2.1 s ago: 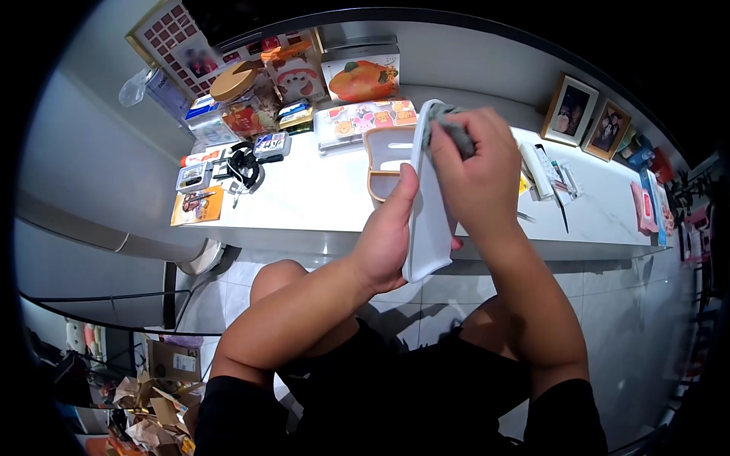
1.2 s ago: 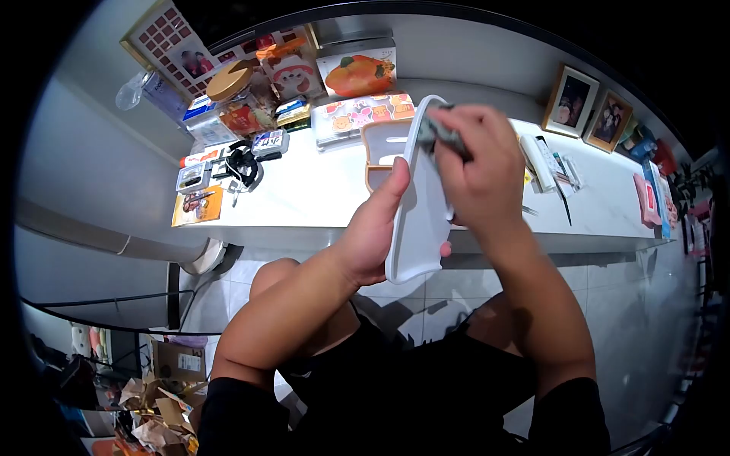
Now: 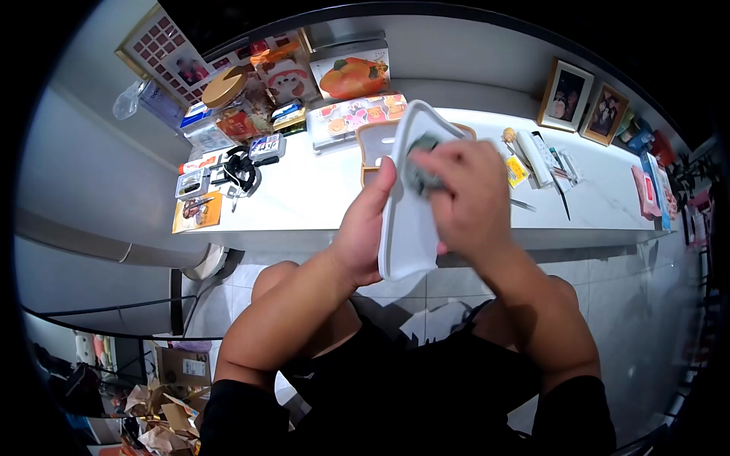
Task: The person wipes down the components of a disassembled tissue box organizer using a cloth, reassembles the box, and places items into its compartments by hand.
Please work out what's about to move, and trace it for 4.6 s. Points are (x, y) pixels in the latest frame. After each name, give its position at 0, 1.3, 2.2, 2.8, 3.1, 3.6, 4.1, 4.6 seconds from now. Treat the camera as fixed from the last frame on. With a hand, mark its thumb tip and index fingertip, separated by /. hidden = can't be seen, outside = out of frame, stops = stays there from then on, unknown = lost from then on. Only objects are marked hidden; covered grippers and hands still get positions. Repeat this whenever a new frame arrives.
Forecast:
white plastic lid: (413, 194) (420, 197) (340, 135) (356, 128) (411, 173) (407, 175) (362, 132) (385, 152)
gray-green cloth: (424, 163) (439, 130) (404, 176) (397, 181) (425, 139) (494, 118) (436, 155) (423, 189)
left hand: (377, 157)/(436, 167) (385, 152)/(450, 168) (281, 115)/(365, 91) (323, 139)/(384, 115) (366, 153)/(421, 144) (335, 143)/(431, 133) (377, 144)/(378, 118) (374, 140)/(375, 122)
right hand: (441, 185)/(420, 158) (454, 145)/(440, 117) (423, 197)/(400, 176) (390, 179)/(395, 153) (427, 131)/(427, 105) (505, 104)/(502, 89) (431, 156)/(441, 136) (415, 180)/(422, 164)

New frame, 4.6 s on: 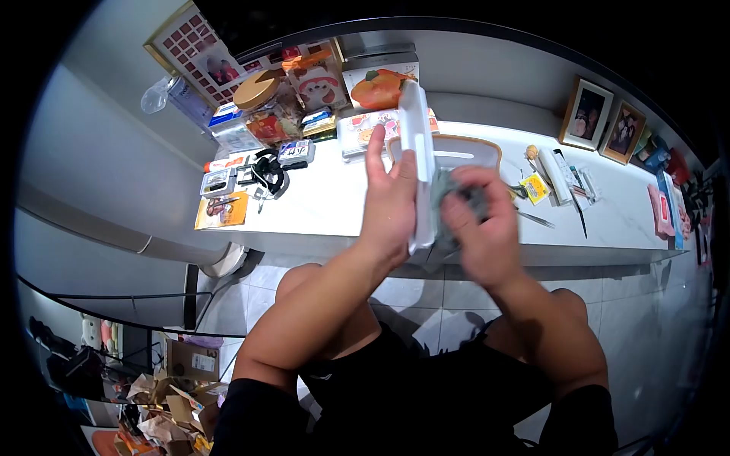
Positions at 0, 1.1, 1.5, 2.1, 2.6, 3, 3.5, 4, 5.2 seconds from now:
white plastic lid: (417, 165) (416, 175) (422, 181) (429, 191) (441, 182) (428, 173) (447, 218) (440, 208) (410, 157)
gray-green cloth: (454, 203) (405, 213) (416, 197) (441, 178) (532, 144) (512, 159) (438, 145) (435, 155) (454, 153)
left hand: (409, 153)/(408, 135) (378, 166)/(447, 125) (374, 182)/(443, 142) (403, 179)/(452, 155) (432, 159)/(411, 124) (412, 152)/(421, 136) (411, 160)/(440, 153) (410, 163)/(439, 159) (415, 171)/(402, 142)
right hand: (447, 194)/(454, 179) (422, 230)/(406, 221) (433, 221)/(417, 208) (437, 207)/(435, 189) (542, 126)/(544, 114) (522, 157)/(522, 128) (442, 162)/(442, 143) (437, 183)/(429, 166) (463, 157)/(463, 145)

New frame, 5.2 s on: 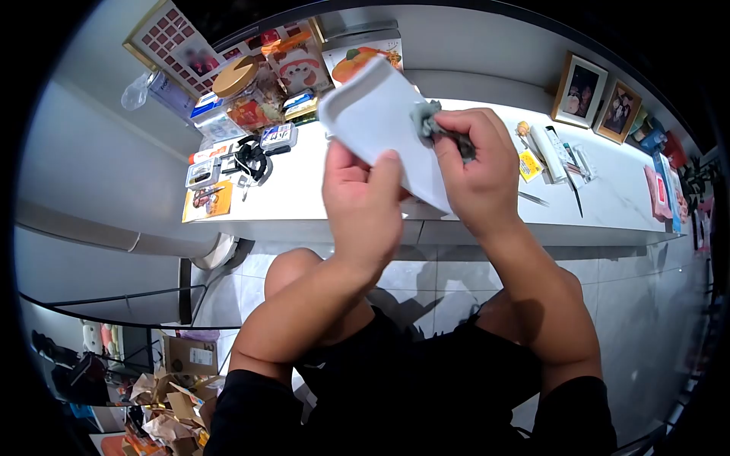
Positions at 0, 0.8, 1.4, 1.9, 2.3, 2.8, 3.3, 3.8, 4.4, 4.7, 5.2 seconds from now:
white plastic lid: (388, 131) (377, 132) (384, 134) (373, 127) (422, 104) (431, 125) (432, 95) (422, 110) (431, 132) stops
gray-green cloth: (436, 125) (470, 126) (552, 117) (628, 154) (616, 195) stops
left hand: (393, 146)/(379, 116) (367, 124)/(397, 116) (361, 133)/(376, 124) (334, 130)/(359, 113) (367, 99)/(393, 95) (385, 128)/(380, 110) (373, 99)/(354, 82) (395, 119)/(391, 90) (401, 102)/(398, 100) (401, 111)/(398, 112) (384, 113)/(390, 110)
right hand: (446, 130)/(445, 117) (468, 129)/(470, 117) (555, 108)/(555, 96) (617, 142)/(631, 138) (471, 160)/(466, 103) (485, 151)/(460, 108) (474, 143)/(472, 104) (487, 79)/(504, 49) (484, 115)/(485, 115) (479, 118)/(480, 121) (477, 118)/(476, 112)

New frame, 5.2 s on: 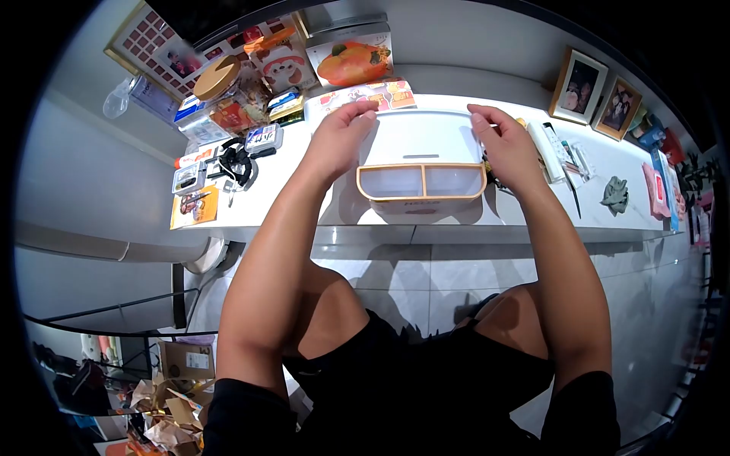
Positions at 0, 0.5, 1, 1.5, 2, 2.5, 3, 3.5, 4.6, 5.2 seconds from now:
white plastic lid: (421, 137) (421, 140) (417, 140) (407, 153) (422, 147) (406, 178) (427, 171) stops
white tissue box organizer with tan rim: (422, 176) (421, 180) (417, 181) (412, 185) (394, 133) (415, 163) (425, 162) stops
white cylindrical tube: (545, 152) (545, 152) (545, 152) (545, 152) (545, 152) (545, 152) (543, 144) (541, 137) (407, 82) (377, 111)
left hand: (372, 112)/(378, 108) (374, 121)/(382, 116) (376, 145)/(368, 124) (356, 177)/(341, 115) (371, 220)/(281, 164) (393, 206)/(357, 189) (343, 181)/(321, 164) (394, 210)/(389, 170) (374, 109)/(368, 75) (379, 116)/(377, 91)
right hand: (472, 118)/(471, 110) (468, 129)/(466, 121) (430, 167)/(441, 142) (433, 212)/(418, 166) (432, 248)/(478, 146) (444, 203)/(446, 116) (516, 109)/(517, 97) (542, 147)/(550, 140) (406, 93)/(409, 63) (384, 127)/(389, 108)

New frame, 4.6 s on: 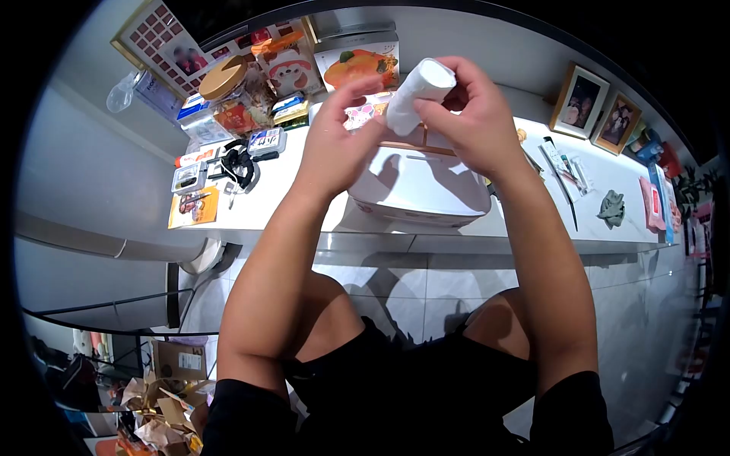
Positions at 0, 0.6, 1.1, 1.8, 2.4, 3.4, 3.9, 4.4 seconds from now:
white cylindrical tube: (419, 96) (393, 121) (400, 139) stops
curved gray tool: hidden hidden (499, 176) (503, 124) (458, 122) hidden hidden hidden
small black clip-like item: (493, 191) (493, 191) (493, 191) (493, 191) (493, 191) (492, 193) (461, 138) hidden
thin metal tool with black end: (527, 212) (527, 212) (527, 212) (527, 212) (527, 212) (527, 212) (527, 212) (492, 201)
left hand: (383, 119)/(378, 85) (386, 126)/(386, 101) (377, 127)/(370, 98) (391, 137)/(389, 116) (409, 157)/(403, 138) (389, 183)/(395, 174) (400, 190)/(406, 178) (393, 194)/(397, 182)
right hand: (417, 106)/(420, 75) (391, 137)/(396, 119) (513, 182)/(514, 165) (518, 134)/(517, 122) (472, 118)/(471, 104) (498, 203)/(496, 188) (459, 144)/(456, 127) (497, 208)/(501, 200)

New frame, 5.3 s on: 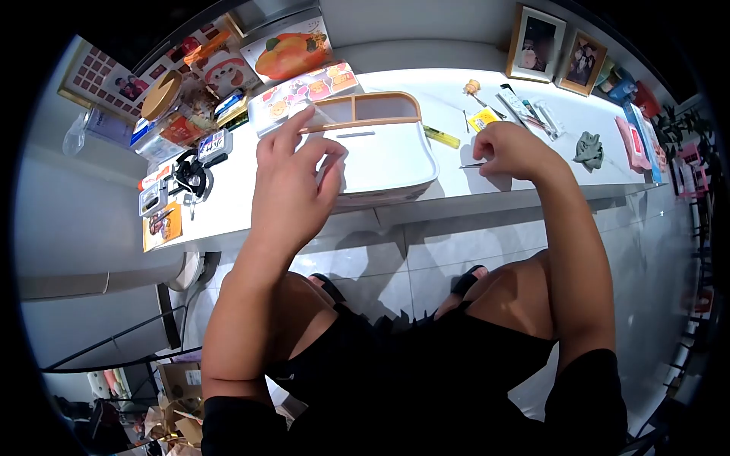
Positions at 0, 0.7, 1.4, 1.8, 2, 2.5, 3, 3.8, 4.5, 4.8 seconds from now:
thin metal tool with black end: (474, 165) (376, 97) hidden hidden hidden hidden hidden hidden hidden hidden
yellow-green stick-shaped item: (441, 137) (441, 137) (407, 68) hidden hidden hidden hidden hidden hidden hidden
round black cap-like object: (424, 140) (424, 140) (424, 140) (424, 140) (417, 140) (399, 86) (387, 108) (373, 112) (327, 154) (329, 158)
left hand: (333, 169)/(335, 155) (332, 166)/(334, 152) (326, 169)/(324, 153) (314, 171)/(309, 155) (306, 169)/(302, 154) (331, 180)/(325, 165) (334, 181)/(324, 166) unknown
right hand: (490, 173)/(486, 161) (402, 104)/(399, 91) (413, 78)/(409, 51) (415, 90)/(405, 79) (427, 151)/(418, 128) (437, 85)/(393, 74) (430, 122)/(398, 89) (415, 132)/(407, 90) (369, 170)/(348, 65) (366, 181)/(351, 65)

